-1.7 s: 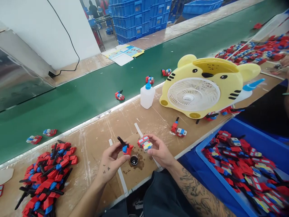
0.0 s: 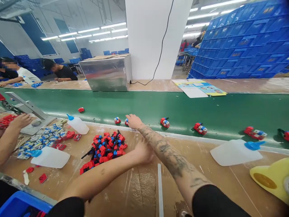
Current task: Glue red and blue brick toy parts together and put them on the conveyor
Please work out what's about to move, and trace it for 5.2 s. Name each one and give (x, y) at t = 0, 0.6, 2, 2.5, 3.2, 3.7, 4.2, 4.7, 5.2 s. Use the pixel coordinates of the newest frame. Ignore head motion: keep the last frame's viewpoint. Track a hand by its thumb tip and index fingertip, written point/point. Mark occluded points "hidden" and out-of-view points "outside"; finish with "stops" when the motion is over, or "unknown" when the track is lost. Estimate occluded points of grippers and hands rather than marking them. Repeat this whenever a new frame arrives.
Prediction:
red and blue toy arm with black rod: hidden (126, 159) (155, 185) (164, 212) (168, 192) (172, 188) (172, 148) (176, 123) (184, 124)
red, white and blue brick toy body: (127, 122) (161, 136) outside outside outside (191, 207) (180, 161) (173, 132) (185, 128)
red, white and blue brick toy body: (117, 121) (117, 121) (117, 121) (117, 121) (117, 121) (117, 121) (117, 121) (117, 121) (159, 127)
left hand: (154, 152)/(154, 147) (134, 150)/(134, 151) (181, 208)/(184, 195) outside outside/(201, 205) (199, 212)/(198, 194) (202, 171)/(194, 151) (185, 127)/(180, 123) (154, 136)/(152, 132)
right hand: (129, 123)/(127, 120) (157, 140)/(157, 131) outside/(223, 211) outside/(228, 215) outside/(229, 215) outside/(216, 208) (199, 178)/(210, 163) (190, 157)/(191, 149) (161, 126)/(156, 122)

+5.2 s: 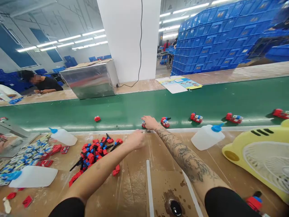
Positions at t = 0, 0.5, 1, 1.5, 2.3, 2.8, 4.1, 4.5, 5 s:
red and blue toy arm with black rod: (117, 143) (131, 144) (140, 151) outside (169, 185) (157, 153) (162, 118) stops
red, white and blue brick toy body: (144, 125) (163, 137) (192, 184) (197, 195) (180, 192) (160, 164) (165, 121) stops
red and blue toy arm with black rod: (121, 153) (121, 153) (121, 153) (121, 153) (121, 153) (121, 153) (121, 153) (128, 155) (131, 159)
red, white and blue brick toy body: (97, 119) (97, 119) (97, 119) (97, 119) (97, 119) (97, 119) (97, 119) (124, 118) (167, 146)
left hand: (139, 134)/(138, 131) (128, 152)/(132, 152) (143, 160)/(145, 153) outside (182, 199)/(182, 185) (182, 173)/(172, 154) unknown
right hand: (146, 124)/(142, 121) (160, 141)/(159, 133) (214, 194)/(198, 177) (221, 209)/(208, 189) (190, 210)/(191, 186) (177, 173)/(178, 160) (135, 124)/(132, 122) (127, 121)/(125, 119) (159, 151)/(157, 141)

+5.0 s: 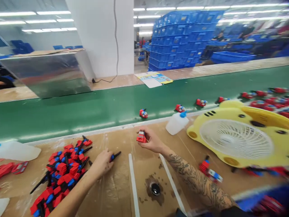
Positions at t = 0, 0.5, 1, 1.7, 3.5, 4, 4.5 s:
red and blue toy arm with black rod: (112, 157) (119, 156) (137, 170) (173, 199) hidden hidden (152, 139)
red, white and blue brick toy body: (142, 137) (187, 172) (201, 174) (209, 182) hidden hidden (156, 143)
left hand: (111, 162)/(114, 157) (122, 149)/(119, 146) (136, 176)/(135, 162) (159, 198)/(170, 203) unknown
right hand: (139, 143)/(136, 134) (170, 171)/(170, 159) (179, 175)/(177, 161) (187, 183)/(182, 171) (170, 177)/(181, 159) unknown

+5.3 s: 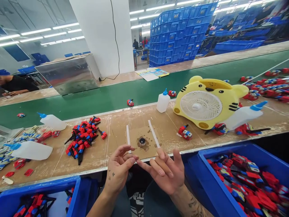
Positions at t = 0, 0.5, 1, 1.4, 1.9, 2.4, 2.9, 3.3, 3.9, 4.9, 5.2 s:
left hand: (135, 158)/(130, 147) (136, 155)/(132, 147) (134, 150)/(131, 146) (133, 152)/(130, 146) (135, 152)/(132, 145) (138, 155)/(135, 149) (135, 147)/(134, 143) (135, 149)/(133, 144) (138, 149)/(136, 145) (139, 149)/(136, 147) (144, 155)/(141, 153)
right hand: (176, 147)/(166, 159) (178, 146)/(168, 158) (172, 142)/(161, 153) (174, 142)/(164, 154) (178, 144)/(167, 157) (184, 156)/(163, 166) (174, 146)/(156, 155) (172, 152)/(149, 159) (171, 153)/(148, 157) (174, 139)/(158, 145) (178, 138)/(160, 143)

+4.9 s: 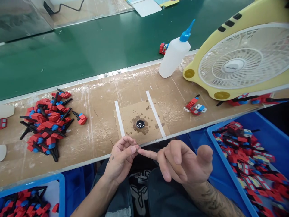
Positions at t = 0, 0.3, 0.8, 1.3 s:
left hand: (136, 147)/(132, 142) (145, 154)/(141, 148) (132, 148)/(127, 141) (132, 148)/(128, 141)
right hand: (215, 143)/(185, 165) (223, 141)/(191, 161) (208, 140)/(179, 162) (213, 145)/(180, 170)

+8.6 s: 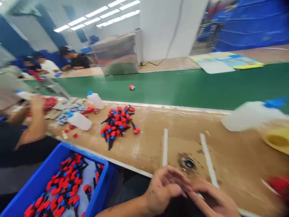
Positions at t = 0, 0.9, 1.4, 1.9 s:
left hand: (182, 193)/(183, 178) (174, 178)/(182, 172) (171, 177)/(178, 166) (170, 179)/(177, 166)
right hand: (188, 192)/(188, 196) (255, 200)/(242, 214) (254, 190)/(244, 210) (241, 186)/(240, 205)

